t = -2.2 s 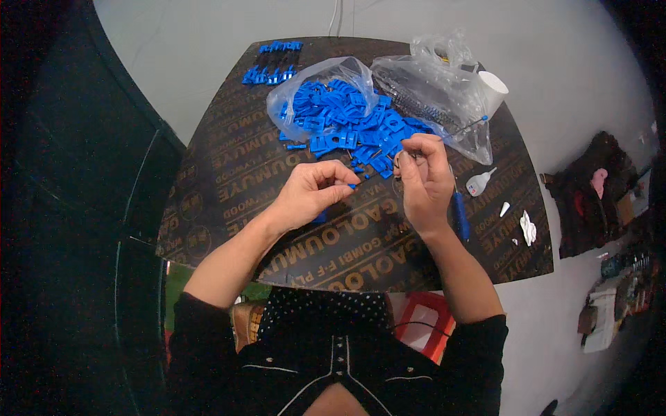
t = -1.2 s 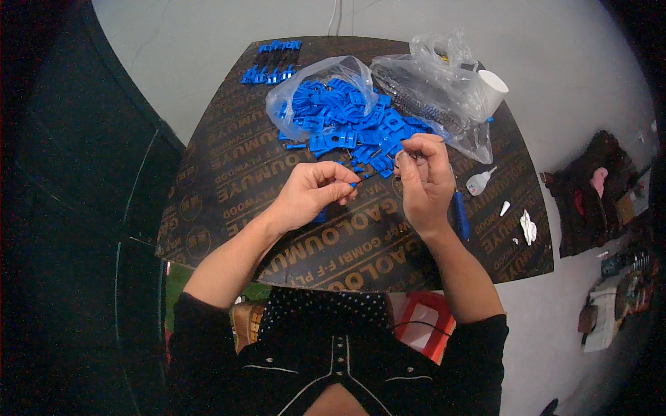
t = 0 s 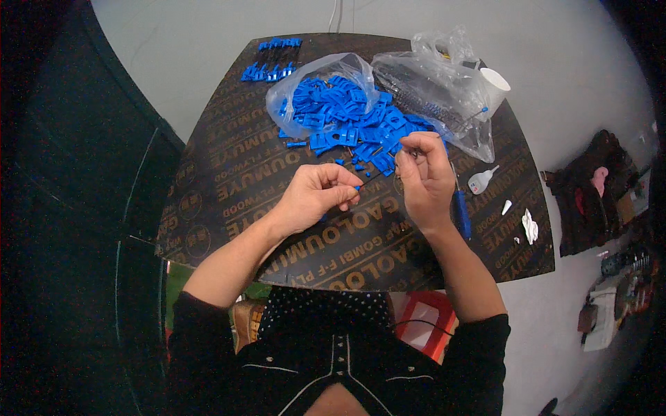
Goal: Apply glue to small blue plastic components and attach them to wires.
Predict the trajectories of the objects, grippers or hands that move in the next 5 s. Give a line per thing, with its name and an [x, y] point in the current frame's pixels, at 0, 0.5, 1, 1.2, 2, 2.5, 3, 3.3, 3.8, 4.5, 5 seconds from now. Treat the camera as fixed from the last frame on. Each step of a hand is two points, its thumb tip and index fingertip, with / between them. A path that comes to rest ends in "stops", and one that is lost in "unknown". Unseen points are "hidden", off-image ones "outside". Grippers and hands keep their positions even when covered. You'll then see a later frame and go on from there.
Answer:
wire with black spring and blue end caps: [414, 154] [413, 154] [413, 153] [417, 153] [418, 152] [417, 151] [419, 147] [418, 147] [414, 152] [398, 162] [382, 172]
left hand: [354, 191]/[359, 187] [355, 193]/[358, 187] [353, 188]/[359, 185] [352, 184]/[360, 181] [353, 186]/[355, 182] [352, 187]/[355, 184] [360, 198]/[361, 194] [367, 208]/[367, 200] [364, 204]/[365, 196] [361, 202]/[362, 196] [362, 197]/[363, 190]
right hand: [399, 155]/[404, 144] [398, 154]/[402, 144] [399, 154]/[404, 144] [402, 151]/[406, 141] [402, 151]/[408, 139] [402, 151]/[409, 139] [405, 151]/[440, 116] [407, 152]/[442, 119] [418, 147]/[430, 124] [402, 147]/[397, 147] [386, 155]/[383, 157]

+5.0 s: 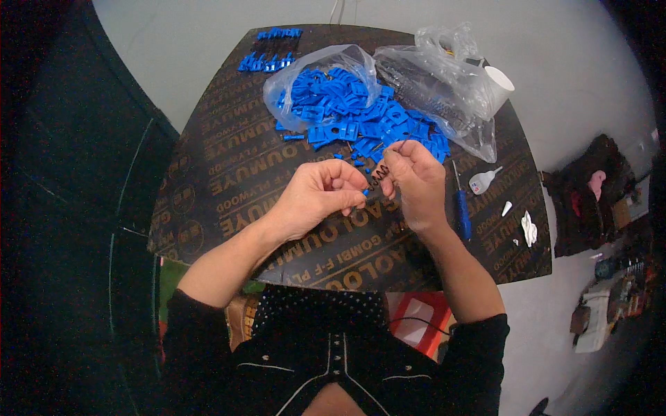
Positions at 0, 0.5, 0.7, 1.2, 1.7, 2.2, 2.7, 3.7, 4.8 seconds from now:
wire with black spring and blue end caps: [383, 170] [390, 163] [393, 160] [384, 182] [390, 188] stops
blue square plastic piece: hidden [311, 210] [311, 210] [319, 211] [331, 223] [330, 223] [339, 220] [362, 252] [338, 244]
left hand: [362, 195]/[363, 187] [329, 149]/[335, 157] [319, 165]/[319, 164] [321, 216]/[322, 202] [333, 228]/[335, 216] [327, 223]/[329, 213] [335, 220]/[340, 210] [362, 256]/[365, 237] [333, 233]/[334, 228]
right hand: [388, 152]/[384, 154] [394, 143]/[386, 148] [397, 141]/[389, 145] [376, 169]/[385, 157] [378, 177]/[393, 162] [452, 334]/[465, 326] outside [374, 253]/[379, 242] [474, 192]/[488, 180]

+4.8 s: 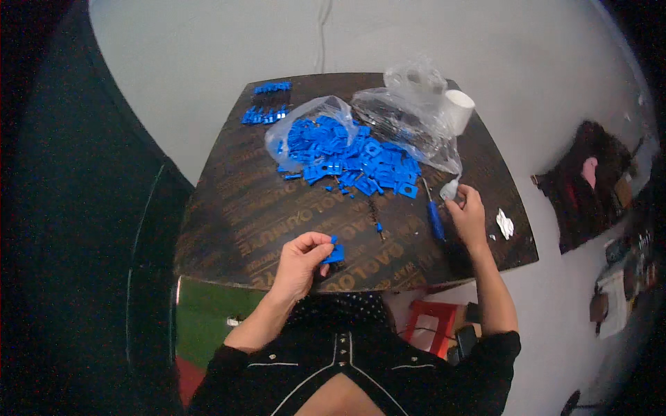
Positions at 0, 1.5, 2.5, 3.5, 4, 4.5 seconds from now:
small white glue bottle: [450, 190] [377, 252] stops
right hand: [449, 202]/[460, 189] [385, 256]/[375, 242] stops

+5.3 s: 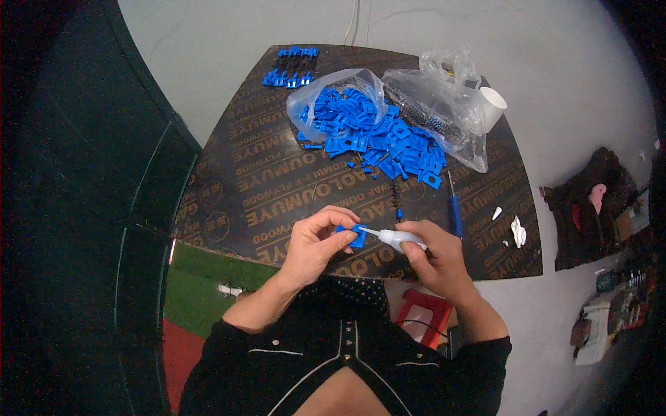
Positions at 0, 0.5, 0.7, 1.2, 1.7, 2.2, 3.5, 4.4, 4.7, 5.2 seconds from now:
blue square plastic piece: [353, 236] [354, 236] [354, 236] [354, 236] [355, 236] [360, 240] [361, 235] [345, 226] [344, 226] [350, 225]
small white glue bottle: [401, 240] [402, 238] [402, 238] [402, 237] [400, 237] [397, 241] [419, 242] [401, 248] [426, 232] [493, 186]
right hand: [408, 244]/[403, 227] [409, 243]/[404, 225] [409, 243]/[404, 225] [408, 243]/[405, 224] [408, 242]/[403, 225] [402, 246]/[394, 232] [418, 253]/[416, 236] [400, 262]/[399, 245] [423, 244]/[423, 230] [489, 190]/[495, 187]

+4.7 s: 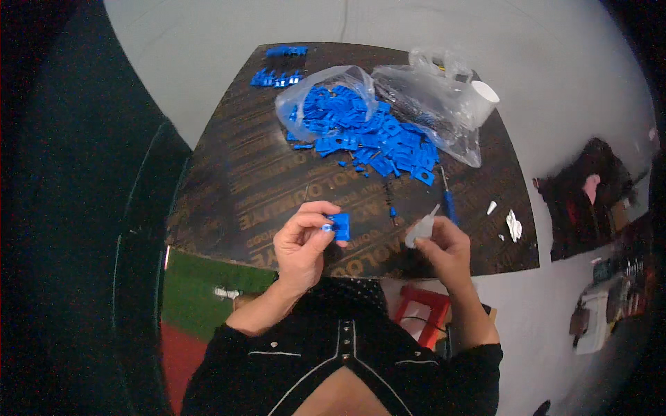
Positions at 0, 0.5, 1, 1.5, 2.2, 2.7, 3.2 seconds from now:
wire with black spring and blue end caps: [388, 190] [388, 190] [388, 190] [388, 190] [389, 192] [399, 199] [421, 215]
small white glue bottle: [420, 230] [487, 180] [490, 174] stops
right hand: [418, 242]/[418, 228] [483, 184]/[489, 181] [486, 179]/[494, 174] [451, 211]/[465, 212] [391, 192]/[404, 195] [394, 199]/[404, 205] [410, 219]/[408, 207]

